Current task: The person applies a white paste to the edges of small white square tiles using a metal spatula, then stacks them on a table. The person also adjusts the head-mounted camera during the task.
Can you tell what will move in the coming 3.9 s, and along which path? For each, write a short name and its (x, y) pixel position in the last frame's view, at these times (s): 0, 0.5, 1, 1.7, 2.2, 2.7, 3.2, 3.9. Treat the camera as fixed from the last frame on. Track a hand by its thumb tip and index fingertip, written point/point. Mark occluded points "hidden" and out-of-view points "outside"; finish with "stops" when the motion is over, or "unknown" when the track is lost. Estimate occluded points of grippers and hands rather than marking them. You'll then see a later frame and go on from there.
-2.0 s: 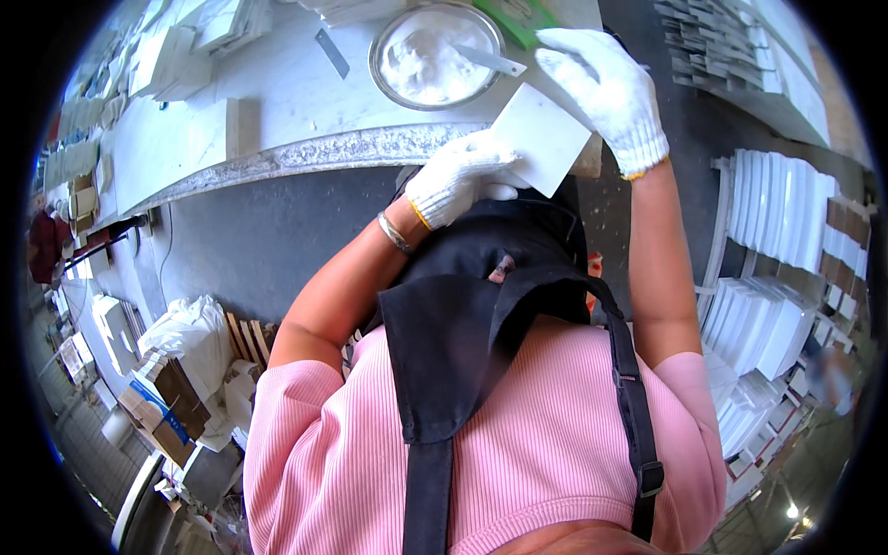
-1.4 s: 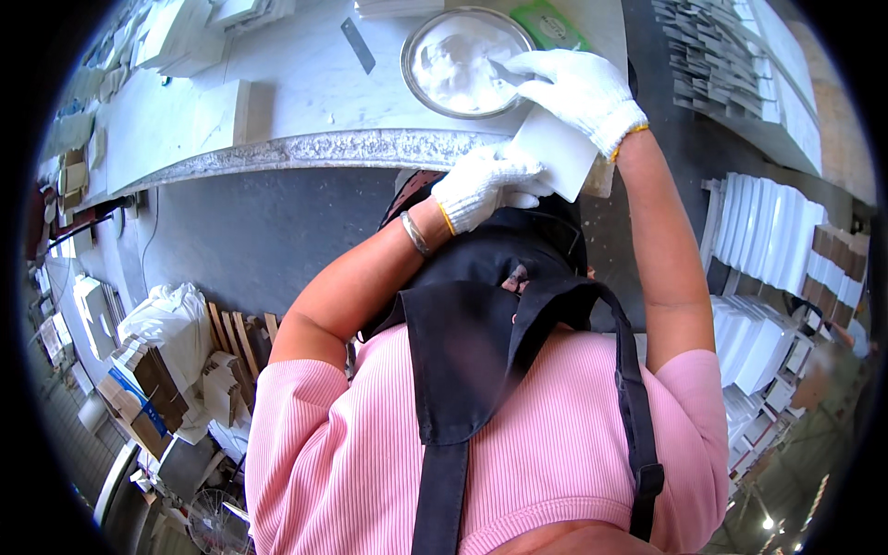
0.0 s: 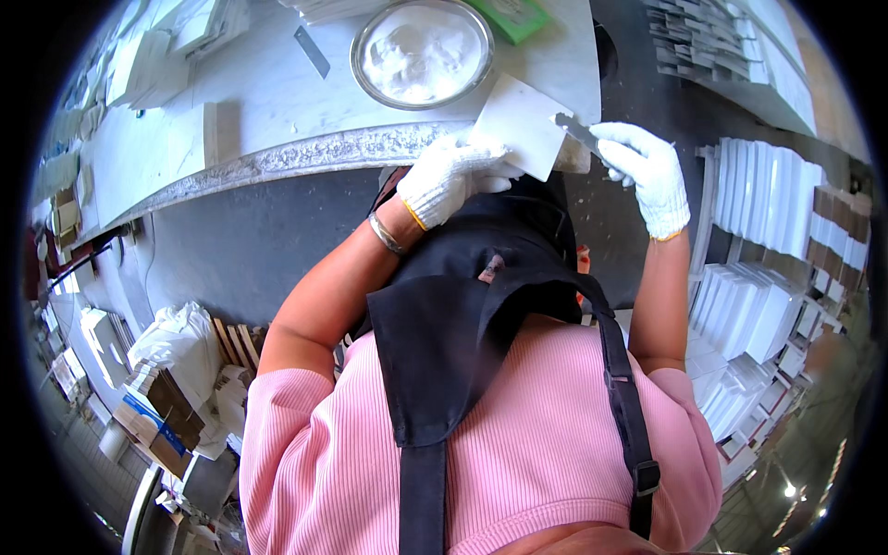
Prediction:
flat metal spatula blade: (580, 133) (565, 151) (562, 136) (524, 92) (448, 79) (502, 85) (563, 134) (566, 138)
right hand: (606, 143)/(595, 132) (592, 167)/(586, 151) (589, 153)/(581, 139) (558, 109)/(552, 92) (477, 81)/(473, 70) (533, 91)/(522, 82) (591, 147)/(583, 132) (582, 164)/(579, 138)

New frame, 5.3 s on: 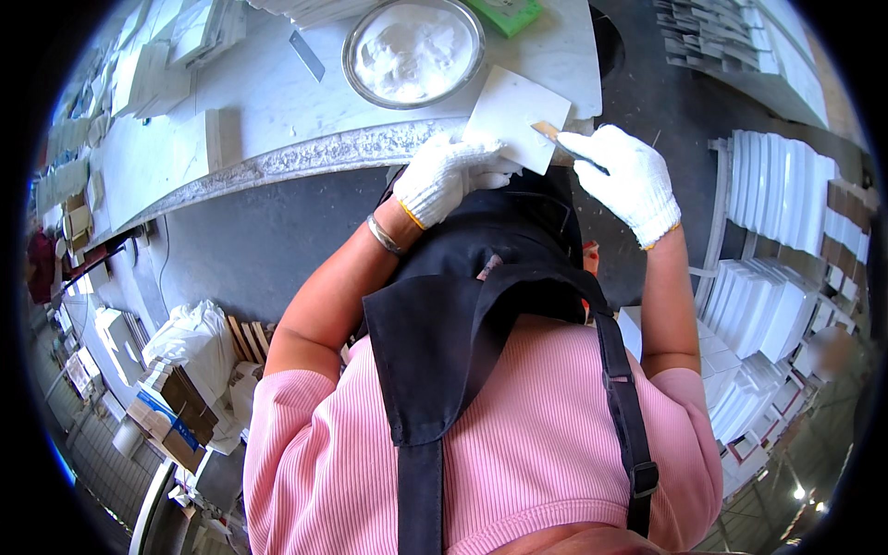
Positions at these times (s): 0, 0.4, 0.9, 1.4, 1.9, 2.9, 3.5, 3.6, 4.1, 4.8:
flat metal spatula blade: (558, 139) (561, 103) (439, 39) (478, 59) stops
small translucent glue bottle: outside outside outside (501, 41) (592, 145) (591, 160) (593, 159) (594, 155) (583, 142) (587, 143)
right hand: (585, 159)/(566, 136) (591, 127)/(576, 98) (460, 40)/(464, 21) outside (598, 161)/(596, 134) (595, 173)/(595, 150) (598, 170)/(597, 147) (599, 166)/(598, 144) (590, 154)/(588, 133) (591, 156)/(591, 135)

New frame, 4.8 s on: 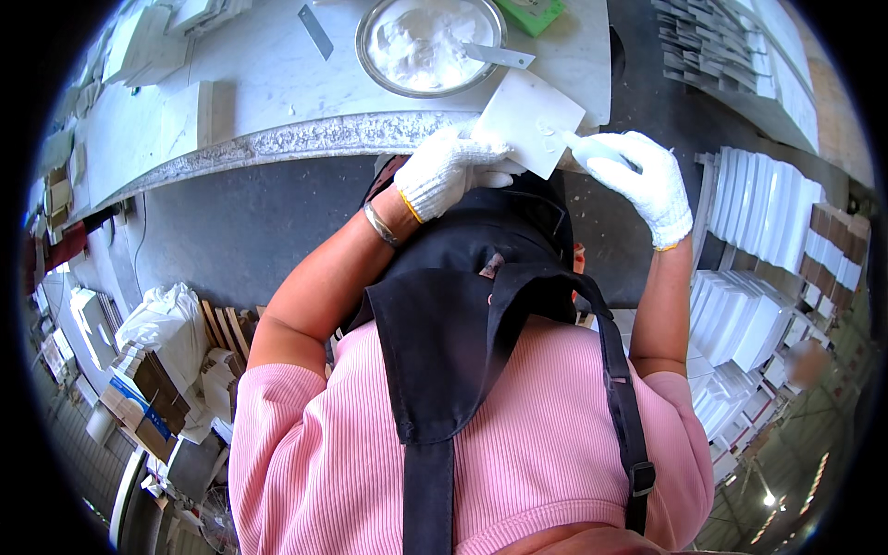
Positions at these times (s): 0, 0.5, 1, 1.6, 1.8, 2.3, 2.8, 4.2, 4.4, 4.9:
white square tile: (530, 123) (530, 123) (530, 125) (530, 128) (529, 129) (458, 135) (361, 41) (561, 105) stops
flat metal spatula blade: (499, 55) (499, 55) (499, 55) (499, 55) (499, 55) (494, 53) hidden (619, 119) (602, 116) (595, 122)
small translucent glue bottle: (598, 153) (598, 151) (611, 41) outside stops
left hand: (498, 147)/(510, 137) (500, 148)/(511, 136) (504, 152)/(514, 145) (509, 152)/(516, 147) (508, 154)/(515, 149) (419, 169)/(435, 143) (355, 80)/(356, 58) (546, 126)/(549, 116) (548, 128)/(535, 132) (530, 156)/(526, 119)
right hand: (596, 164)/(596, 143) (598, 162)/(598, 140) (609, 56)/(609, 27) outside outside (489, 60)/(494, 46) (484, 32)/(476, 24) (632, 143)/(627, 124) (605, 141)/(608, 115) (590, 150)/(600, 116)

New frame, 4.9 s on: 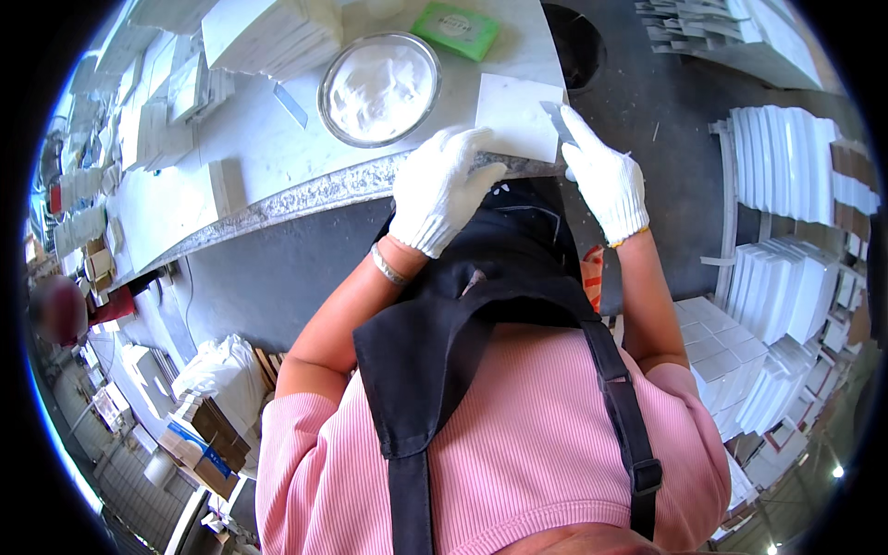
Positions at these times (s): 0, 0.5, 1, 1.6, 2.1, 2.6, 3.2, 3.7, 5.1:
flat metal spatula blade: (558, 121) (548, 126) (546, 120) (528, 135) (531, 130) (542, 106) (587, 122) (592, 122) (592, 161)
left hand: (499, 173)/(486, 138) (501, 160)/(493, 121) (500, 159)/(491, 120) (498, 157)/(489, 120) (498, 154)/(489, 120) (500, 152)/(489, 119) (506, 148)/(490, 113) (552, 159)/(544, 120) (508, 157)/(496, 104)
right hand: (566, 150)/(566, 113) (553, 159)/(549, 112) (563, 144)/(551, 106) (551, 150)/(533, 122) (552, 142)/(533, 116) (559, 126)/(543, 102) (603, 145)/(600, 111) (605, 141)/(598, 135) (611, 175)/(614, 169)

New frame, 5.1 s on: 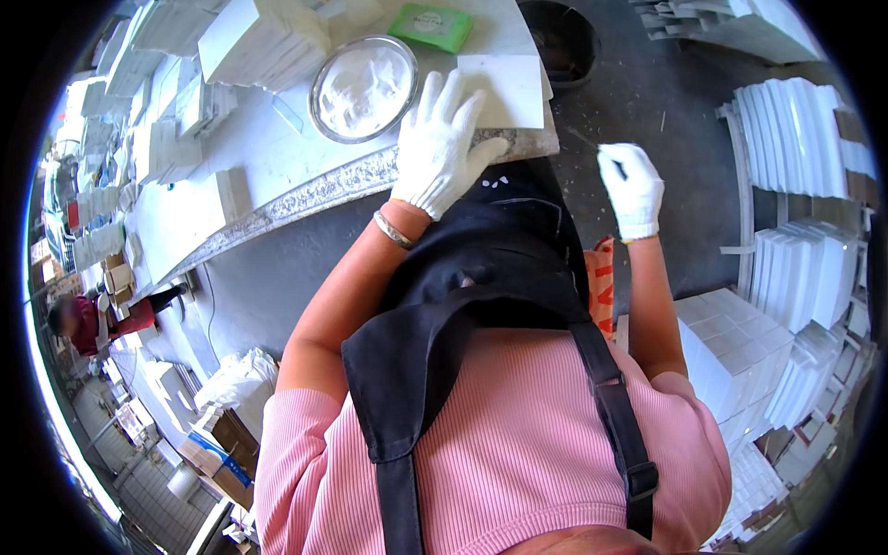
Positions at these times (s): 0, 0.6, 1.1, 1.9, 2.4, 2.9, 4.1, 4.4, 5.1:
white square tile: (501, 92) (500, 91) (503, 108) (501, 119) (499, 117) (490, 131) (314, 149) (319, 146) (309, 147)
flat metal spatula blade: (586, 142) (598, 96) (549, 91) (538, 115) (499, 125) (586, 75) (375, 89) (364, 90) (362, 94)
left hand: (496, 143)/(477, 92) (504, 194)/(506, 165) (440, 130)/(453, 125) (489, 148)/(494, 144) (488, 147)/(493, 144) (479, 145)/(490, 138) (326, 169)/(324, 153) (329, 171)/(329, 149) (323, 165)/(319, 145)
right hand: (607, 154)/(609, 147) (585, 122)/(576, 123) (555, 122)/(551, 126) (559, 142)/(554, 112) (532, 146)/(523, 118) (596, 104)/(589, 104) (415, 78)/(412, 72) stops

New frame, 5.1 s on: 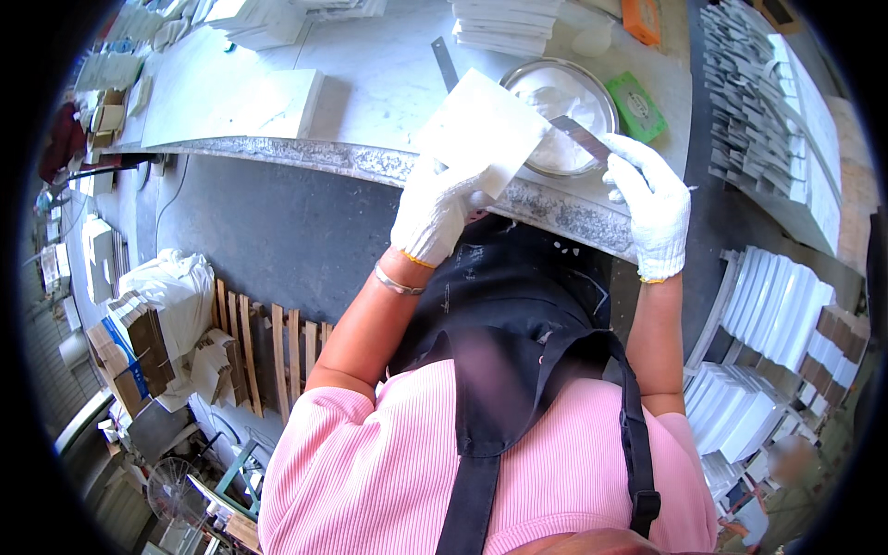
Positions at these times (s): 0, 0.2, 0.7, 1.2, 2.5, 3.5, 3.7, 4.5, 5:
white square tile: (483, 133) (484, 131) (481, 129) (485, 128) (501, 129) (501, 129) (501, 129) (501, 129) (485, 117)
flat metal spatula blade: (581, 137) (570, 141) (599, 144) stops
small translucent glue bottle: (592, 37) (592, 37) (592, 37) (592, 37) (618, 154) (617, 149) (621, 147) (633, 139) (622, 45)
left hand: (481, 160)/(472, 129) (481, 161)/(471, 132) (476, 158)/(469, 132) (482, 152)/(477, 123) (499, 161)/(493, 124) (501, 160)/(491, 122) (499, 160)/(491, 122) (498, 159)/(492, 124) (483, 148)/(473, 112)
right hand: (617, 161)/(610, 137) (609, 159)/(598, 141) (630, 160)/(620, 145) (625, 65)/(645, 46) (623, 168)/(619, 145) (620, 166)/(616, 141) unknown

